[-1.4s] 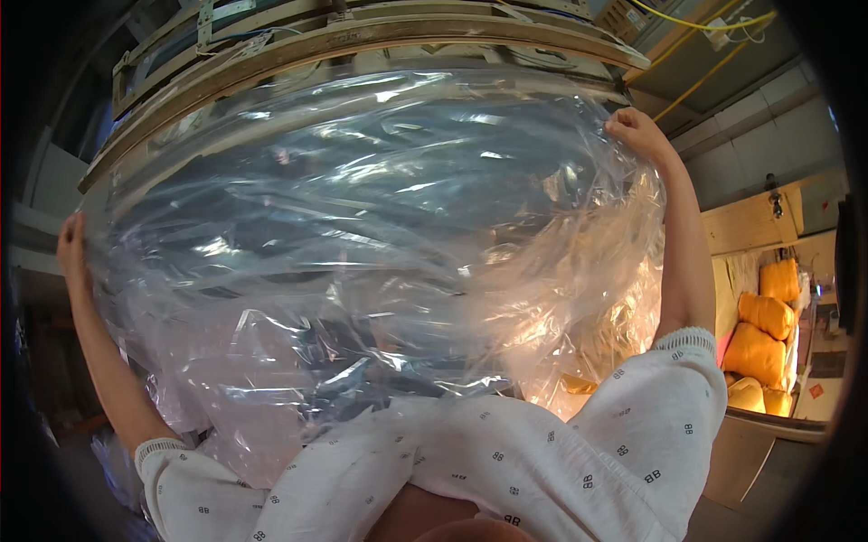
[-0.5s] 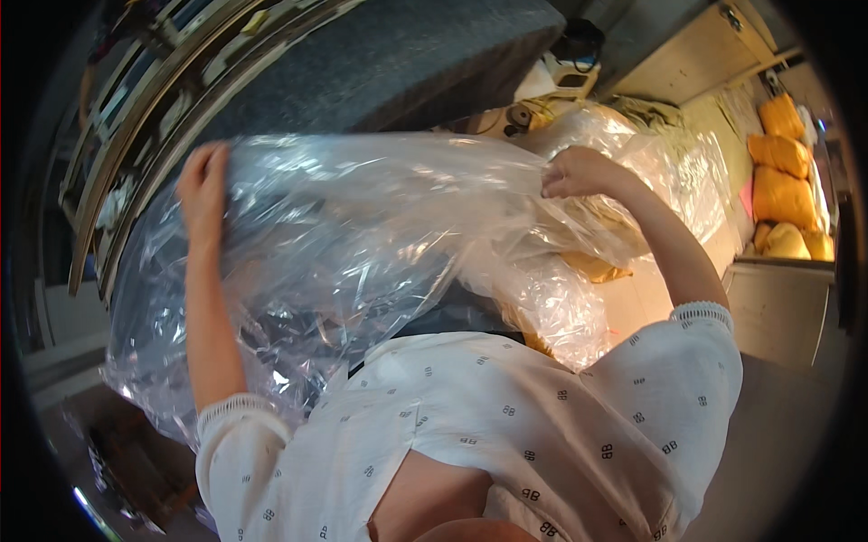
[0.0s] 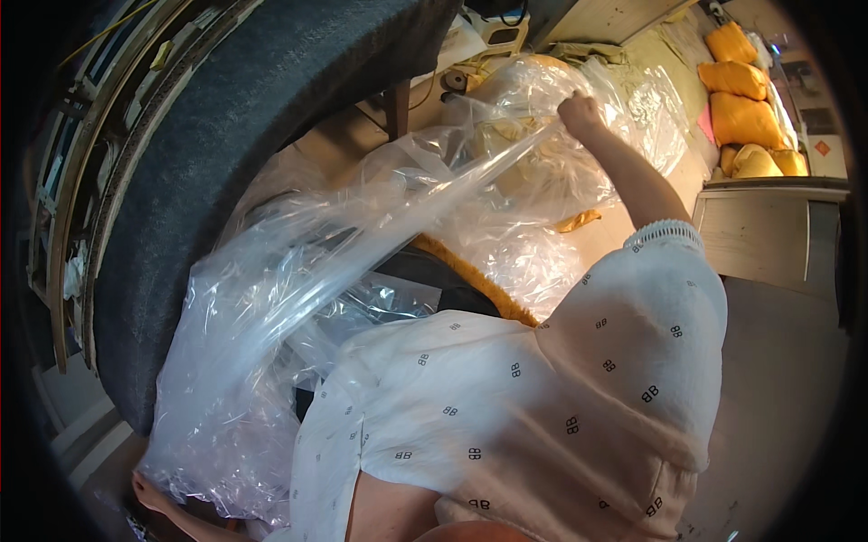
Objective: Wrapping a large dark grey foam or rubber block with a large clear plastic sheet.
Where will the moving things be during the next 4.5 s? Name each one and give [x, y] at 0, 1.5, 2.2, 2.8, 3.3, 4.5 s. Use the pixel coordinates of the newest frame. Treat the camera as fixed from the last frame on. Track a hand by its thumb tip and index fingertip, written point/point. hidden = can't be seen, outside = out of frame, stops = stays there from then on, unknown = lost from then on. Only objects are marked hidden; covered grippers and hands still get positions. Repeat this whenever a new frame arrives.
large clear plastic sheet: [325, 278] [285, 295] [252, 276] [258, 245] [279, 256] [251, 242]
left hand: [134, 470]/[134, 473] [99, 384]/[101, 383] [102, 366]/[103, 367] [114, 391]/[114, 389] [113, 393]/[112, 396] [117, 402]/[116, 400]
right hand: [569, 115]/[568, 113] [359, 246]/[383, 259] [506, 20]/[469, 24] [522, 57]/[524, 53] [420, 72]/[422, 63] outside

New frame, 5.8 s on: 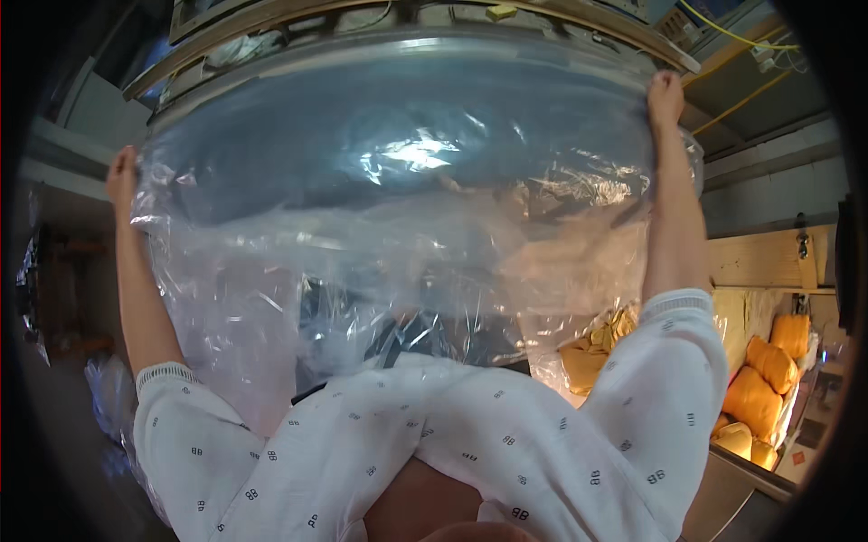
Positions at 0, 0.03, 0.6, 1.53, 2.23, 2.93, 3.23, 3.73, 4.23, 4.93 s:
large clear plastic sheet: [400, 217] [405, 215] [409, 188] [394, 200] [438, 278] [544, 256] [523, 263] [498, 302] [446, 262] [432, 287]
left hand: [117, 158]/[120, 155] [127, 152]/[129, 150] [165, 105]/[161, 113] [71, 182]/[76, 174] [126, 190]/[129, 173] [605, 153]/[607, 153] [465, 86]/[462, 73] [298, 138]/[303, 96] unknown
right hand: [657, 74]/[659, 75] [653, 76]/[654, 77] [648, 79]/[657, 85] [637, 90]/[631, 91] [567, 174]/[578, 153] [661, 169]/[658, 157] [585, 191]/[585, 183] [663, 250]/[662, 238] [671, 209]/[669, 197] [618, 354]/[622, 349]

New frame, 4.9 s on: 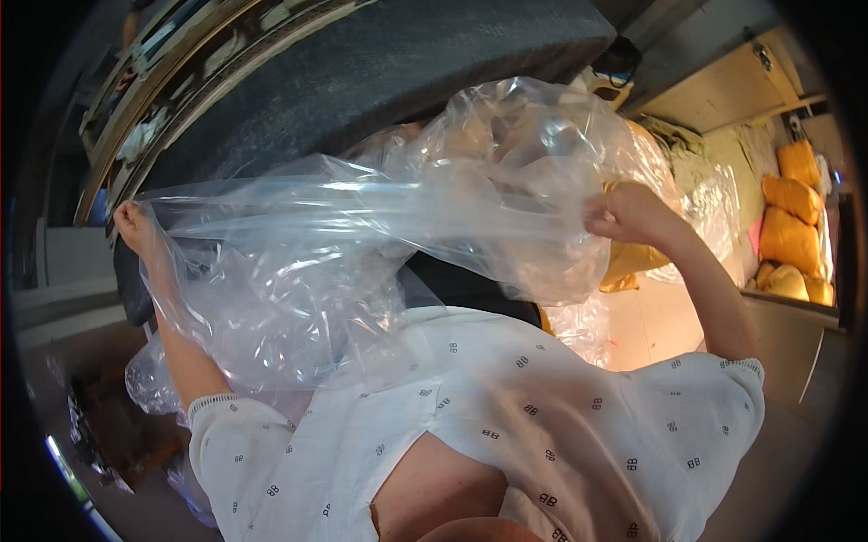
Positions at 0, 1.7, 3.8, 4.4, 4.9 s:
large clear plastic sheet: [366, 237] [318, 249] [375, 185] [363, 193] [354, 220]
left hand: [130, 203]/[130, 203] [117, 257]/[120, 256] [109, 268]/[107, 270] [111, 301]/[109, 303] [106, 362]/[106, 355]
right hand: [603, 224]/[606, 217] outside [648, 47]/[645, 13] outside [492, 5]/[498, 4]

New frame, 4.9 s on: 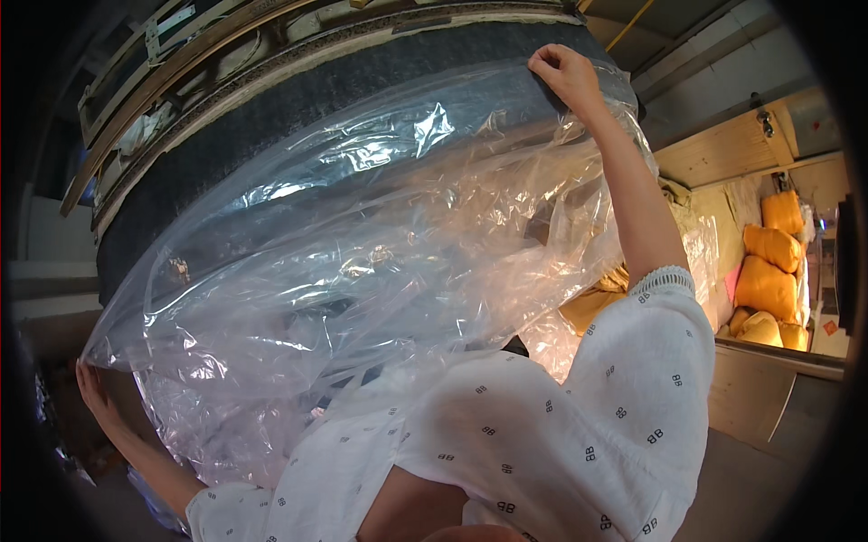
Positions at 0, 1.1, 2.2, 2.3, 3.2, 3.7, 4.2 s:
large clear plastic sheet: [366, 271] [284, 243] [267, 246] [265, 249] [316, 244] [386, 228] [454, 196]
left hand: [81, 370]/[81, 361] [96, 209]/[98, 210] [88, 228]/[96, 228] [95, 211]/[102, 217] [76, 365]/[74, 367] [93, 218]/[92, 205] [300, 101]/[302, 78]
right hand: [533, 62]/[537, 61] [569, 4]/[572, 3] outside/[572, 0] outside [474, 176]/[451, 146] [598, 163]/[611, 139] [644, 109]/[638, 120]

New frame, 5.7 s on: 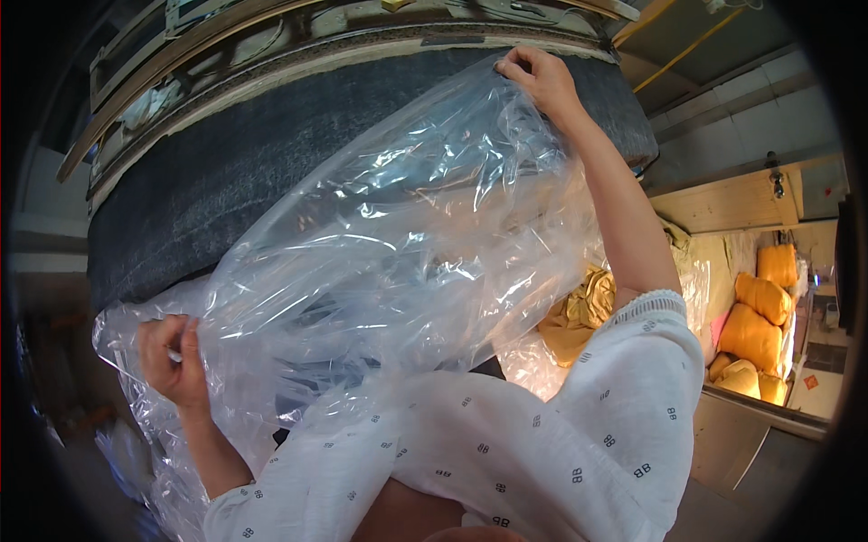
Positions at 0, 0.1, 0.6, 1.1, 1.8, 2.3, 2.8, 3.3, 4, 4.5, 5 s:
large clear plastic sheet: [387, 264] [380, 272] [325, 282] [333, 243] [330, 232] [324, 226] [313, 266] [346, 361] [247, 379] [257, 369] [303, 282]
left hand: [186, 319]/[180, 321] [209, 337]/[204, 339] [125, 311]/[128, 304] [157, 124]/[157, 125] [141, 133]/[145, 143] [139, 142]/[140, 146] [95, 256]/[99, 249] [475, 139]/[528, 95] [430, 286]/[438, 280] unknown
right hand: [504, 69]/[512, 69] [495, 70]/[508, 71] [489, 16]/[488, 11] [501, 26]/[506, 29] [537, 18]/[546, 29] [520, 20]/[533, 37] [527, 40]/[509, 49] [577, 184]/[537, 169] [470, 306]/[466, 257] [511, 201]/[511, 172] [681, 185]/[683, 180]

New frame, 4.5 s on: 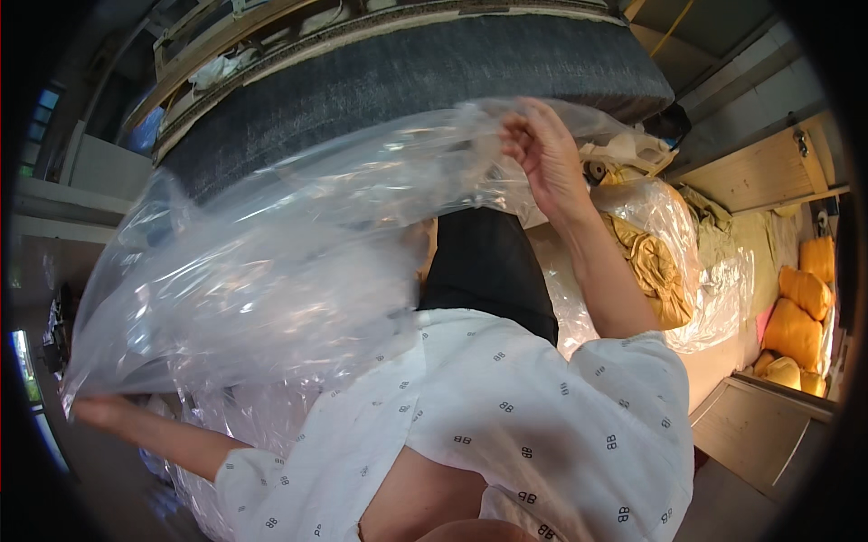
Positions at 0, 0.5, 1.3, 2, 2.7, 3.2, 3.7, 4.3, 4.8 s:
large clear plastic sheet: [305, 257] [355, 198] [412, 155] [334, 205] [332, 236] [419, 220] [428, 189] [443, 168] [452, 146]
left hand: [76, 377]/[72, 352] [175, 138]/[172, 139] [135, 231]/[134, 230] [128, 201]/[127, 203] [139, 187]/[138, 187] [158, 164]/[156, 163] [128, 210]/[125, 210] [130, 223]/[126, 220] [127, 227]/[122, 226]
right hand: [533, 110]/[532, 94] [688, 114]/[688, 109] [644, 37]/[651, 42] [591, 11]/[599, 17] [563, 181]/[563, 171] [752, 207]/[745, 180] [667, 147]/[663, 136] [678, 174]/[677, 177] [700, 87]/[699, 82]

